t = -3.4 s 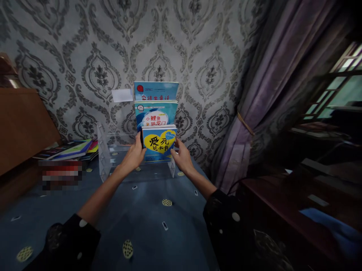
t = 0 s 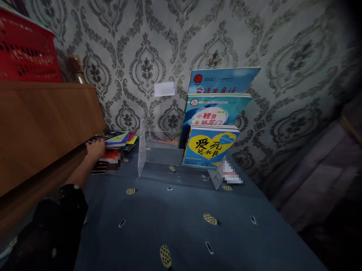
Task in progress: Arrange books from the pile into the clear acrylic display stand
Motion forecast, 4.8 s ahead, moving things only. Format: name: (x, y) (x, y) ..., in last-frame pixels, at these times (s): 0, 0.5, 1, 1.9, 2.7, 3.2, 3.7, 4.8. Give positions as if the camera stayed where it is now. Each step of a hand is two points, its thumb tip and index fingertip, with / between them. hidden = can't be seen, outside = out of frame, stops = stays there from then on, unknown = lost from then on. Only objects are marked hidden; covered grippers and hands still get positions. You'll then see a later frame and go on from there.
book with Earth cover and black back: (98, 139) (97, 139) (91, 187) (148, 230) (202, 236) (198, 239) (194, 244) (198, 245)
left hand: (103, 145)/(103, 141) (99, 146)/(102, 144) (97, 191)/(108, 180) (144, 223)/(144, 204) (183, 208)/(188, 203) (181, 207)/(186, 202) (178, 205)/(182, 201) (194, 206)/(206, 203)

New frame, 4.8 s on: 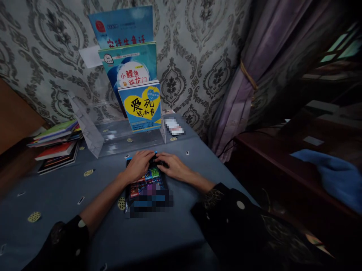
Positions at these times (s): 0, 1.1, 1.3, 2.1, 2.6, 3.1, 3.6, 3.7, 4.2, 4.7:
left hand: (147, 160)/(157, 155) (150, 160)/(157, 157) (151, 164)/(160, 161) (157, 198)/(174, 203) (129, 166)/(139, 164) (124, 163)/(134, 160) stops
right hand: (158, 166)/(152, 163) (162, 160)/(155, 155) (161, 159)/(154, 156) (156, 164)/(153, 157) (156, 165)/(153, 158) (128, 179)/(123, 176) (124, 220)/(115, 209) (126, 221)/(116, 207) (146, 210)/(137, 187) (150, 167)/(148, 158)

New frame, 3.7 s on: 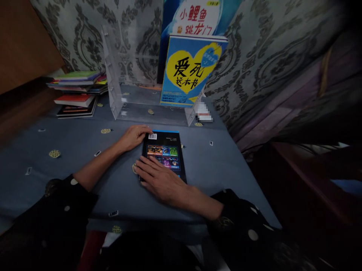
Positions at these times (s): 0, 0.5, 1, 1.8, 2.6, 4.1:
book with Earth cover and black back: (162, 156) (162, 155) (161, 156) (139, 155) (142, 158) (153, 150)
left hand: (144, 133)/(154, 135) (144, 133)/(154, 135) (145, 134)/(154, 134) (165, 152)/(162, 137) (165, 151)/(168, 142) (165, 131)/(168, 127)
right hand: (140, 184)/(131, 170) (161, 181)/(156, 159) (170, 144)/(168, 134) (177, 146)/(169, 140) (180, 142)/(174, 135) (177, 155)/(178, 132)

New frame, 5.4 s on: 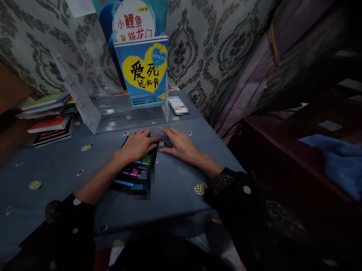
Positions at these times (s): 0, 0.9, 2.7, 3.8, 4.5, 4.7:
book with Earth cover and black back: (136, 163) (135, 176) (151, 161) stops
right hand: (160, 149)/(157, 129) (158, 223)/(149, 200) (162, 142)/(163, 140) (160, 146)/(158, 143) stops

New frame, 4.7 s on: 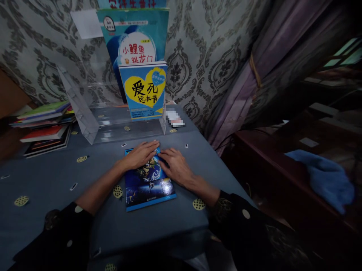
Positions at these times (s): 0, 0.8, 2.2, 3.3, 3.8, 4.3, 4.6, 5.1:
book with Earth cover and black back: (148, 175) (147, 175) (146, 171) (146, 173) (143, 172) (147, 174) (147, 175) (147, 167)
left hand: (155, 153)/(160, 145) (155, 155)/(161, 150) (164, 203)/(177, 194) (138, 220)/(144, 192) (146, 197)/(152, 176) (136, 172)/(130, 156) (126, 159)/(126, 151) (131, 143)/(135, 146)
right hand: (159, 160)/(156, 156) (165, 202)/(160, 168) (169, 200)/(163, 171) (167, 199)/(162, 172) (144, 194)/(143, 169) (149, 162)/(154, 148) (148, 167)/(151, 152) (152, 155)/(154, 144)

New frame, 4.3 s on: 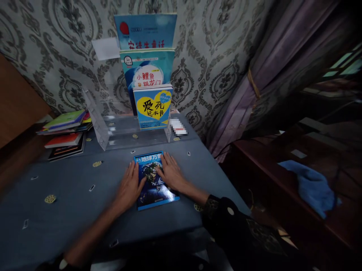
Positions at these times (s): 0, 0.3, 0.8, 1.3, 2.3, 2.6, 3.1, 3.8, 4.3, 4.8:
book with Earth cover and black back: (154, 179) (154, 180) (155, 173) (149, 151) (147, 157) (151, 139) (156, 125) stops
left hand: (145, 177)/(139, 163) (137, 165)/(135, 158) (141, 152)/(144, 154) (142, 151)/(132, 141) (141, 156)/(136, 153) (141, 144)/(138, 141) (144, 130)/(143, 129) (144, 129)/(138, 119) stops
right hand: (156, 168)/(160, 155) (155, 173)/(158, 159) (159, 162)/(161, 152) (160, 159)/(162, 145) (165, 158)/(160, 152) (168, 142)/(163, 138) (168, 129)/(166, 125) (170, 123)/(168, 116) stops

